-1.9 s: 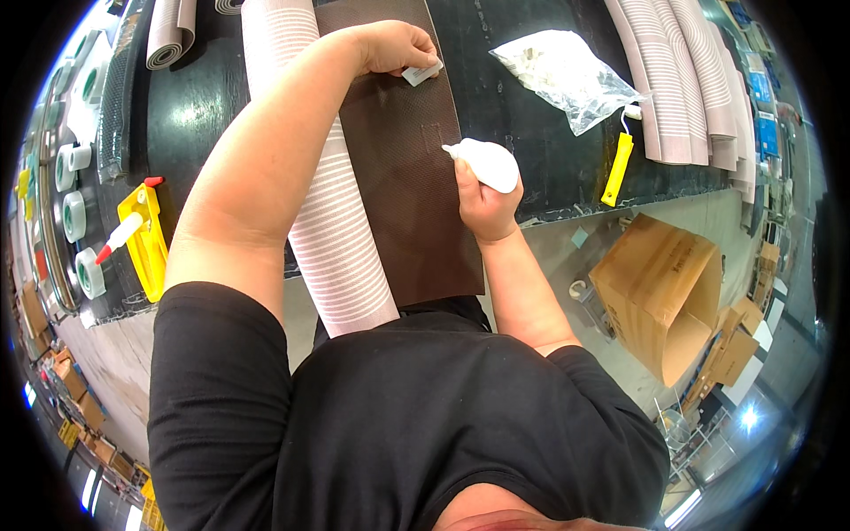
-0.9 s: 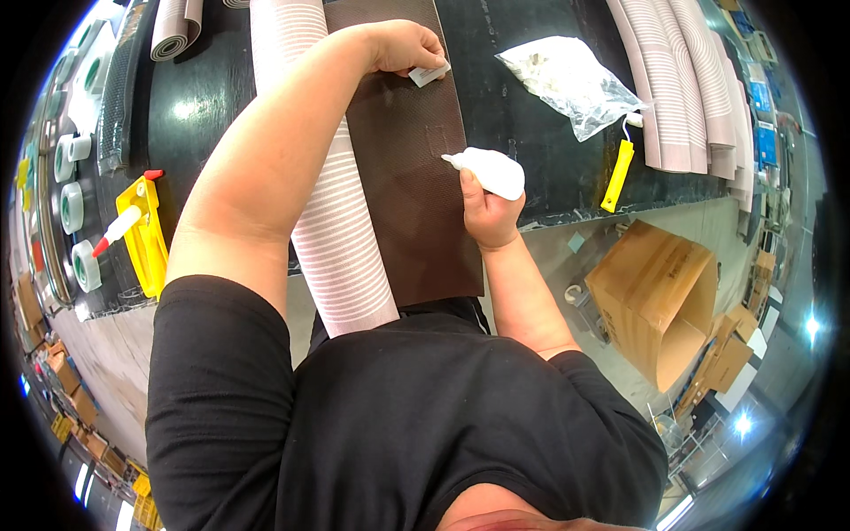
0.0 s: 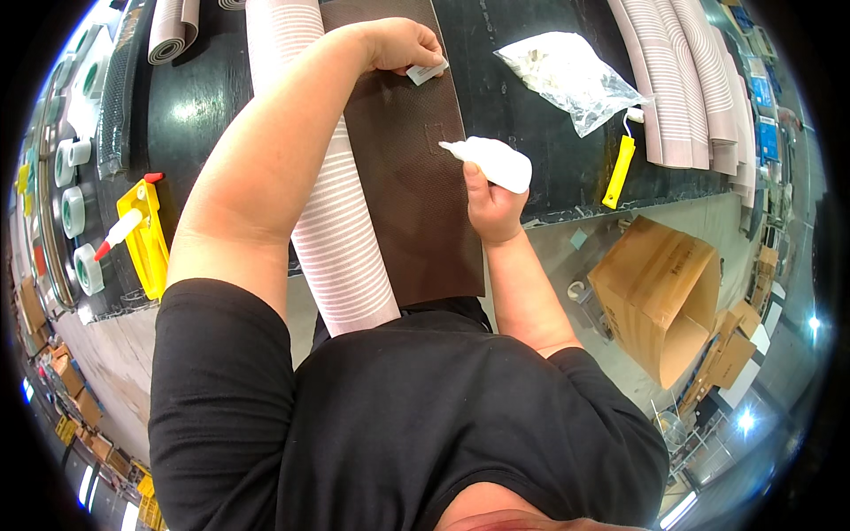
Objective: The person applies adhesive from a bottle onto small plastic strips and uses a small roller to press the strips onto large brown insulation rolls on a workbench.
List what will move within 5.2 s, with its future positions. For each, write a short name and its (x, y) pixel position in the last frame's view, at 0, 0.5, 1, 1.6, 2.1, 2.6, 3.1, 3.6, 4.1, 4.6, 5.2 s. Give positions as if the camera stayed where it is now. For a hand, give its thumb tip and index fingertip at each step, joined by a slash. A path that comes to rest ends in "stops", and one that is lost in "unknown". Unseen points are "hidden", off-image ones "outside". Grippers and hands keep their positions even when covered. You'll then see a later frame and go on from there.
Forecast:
white glue bottle: (493, 162) (487, 159) (493, 140) (539, 94) outside outside outside stops
small white label strip: (426, 72) (427, 70) (430, 71) (429, 75) (420, 74) (418, 75) (428, 60) (423, 58) (433, 148) (439, 142) (435, 139)
left hand: (440, 64)/(435, 68) (440, 63)/(434, 68) (440, 63)/(436, 67) (435, 69)/(431, 66) (424, 65)/(418, 70) (422, 65)/(419, 68) (427, 50)/(427, 56) (424, 48)/(423, 52) (421, 136)/(415, 138) (421, 132)/(415, 136) (416, 129)/(409, 129)
right hand: (462, 163)/(465, 152) (458, 162)/(461, 152) (463, 143)/(467, 129) (532, 102)/(529, 97) outside outside outside (448, 181)/(451, 172) (455, 166)/(459, 161) (450, 176)/(448, 160) (442, 174)/(439, 156)

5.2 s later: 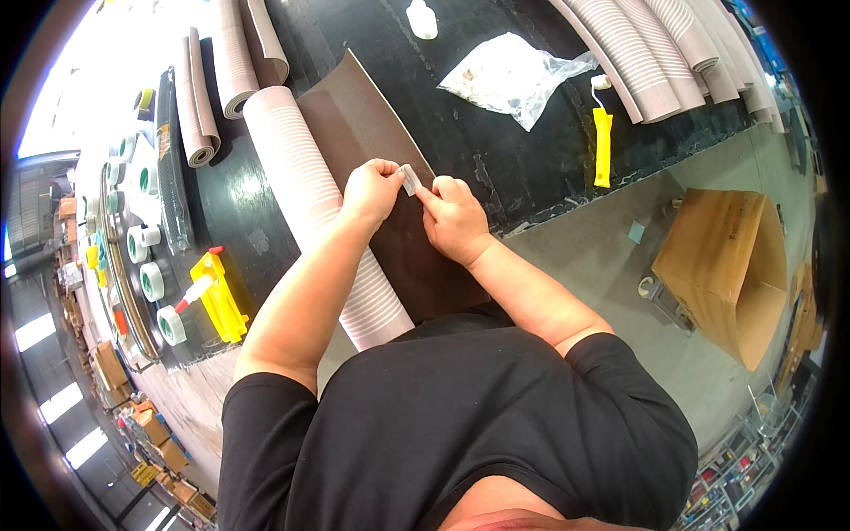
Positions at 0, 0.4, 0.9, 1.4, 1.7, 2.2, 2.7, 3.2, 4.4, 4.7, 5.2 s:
small yellow-handled roller: (603, 133) (603, 133) (603, 133) (603, 133) (608, 131) (449, 226) (449, 231) (444, 223) (447, 220) (447, 217) (450, 232)
left hand: (403, 174)/(400, 175) (402, 173)/(394, 171) (400, 164)/(385, 163) (389, 150)/(388, 147) (389, 131)/(408, 125) (402, 126)/(421, 118) stops
right hand: (428, 206)/(419, 191) (423, 209)/(414, 191) (418, 211)/(412, 195) (539, 146)/(554, 130) (597, 143)/(612, 144) (465, 264)/(463, 217) (458, 262)/(467, 222) (452, 253)/(460, 212) (458, 244)/(467, 205) (456, 246)/(466, 207) (462, 258)/(469, 218)

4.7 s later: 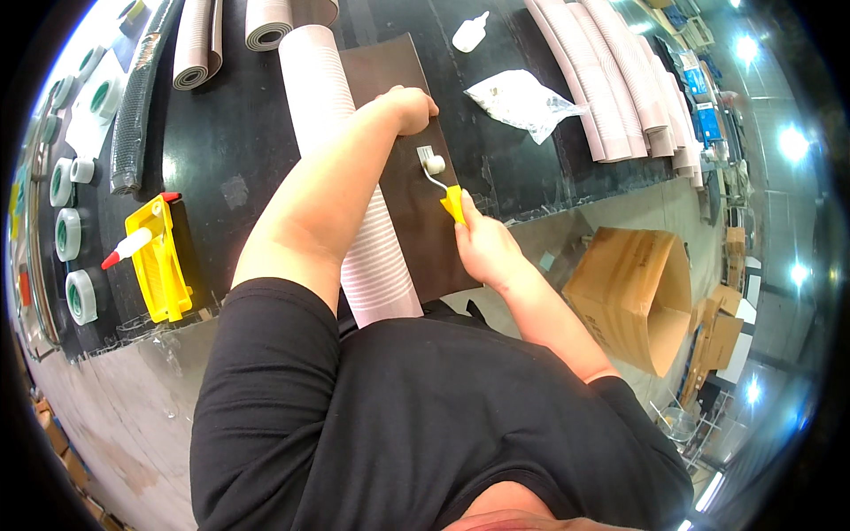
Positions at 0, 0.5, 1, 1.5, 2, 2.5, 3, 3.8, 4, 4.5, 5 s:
small white label strip: (426, 159) (426, 159) (426, 159) (426, 159) (426, 159) (426, 159) (427, 159) outside outside outside outside
small yellow-handled roller: (453, 202) (459, 215) (455, 210) (446, 202) (441, 191) (452, 218) (480, 197) outside outside outside outside
striped pink and brown mat roll: (365, 183) (365, 183) (365, 183) (365, 183) (365, 183) (365, 183) (369, 185) outside outside outside outside
right hand: (460, 229)/(467, 197) (469, 239)/(474, 206) (462, 241)/(469, 208) (452, 230)/(459, 196) (447, 219)/(454, 186) (457, 244)/(462, 211) (452, 233)/(478, 210) (527, 33)/(548, 13) outside outside outside

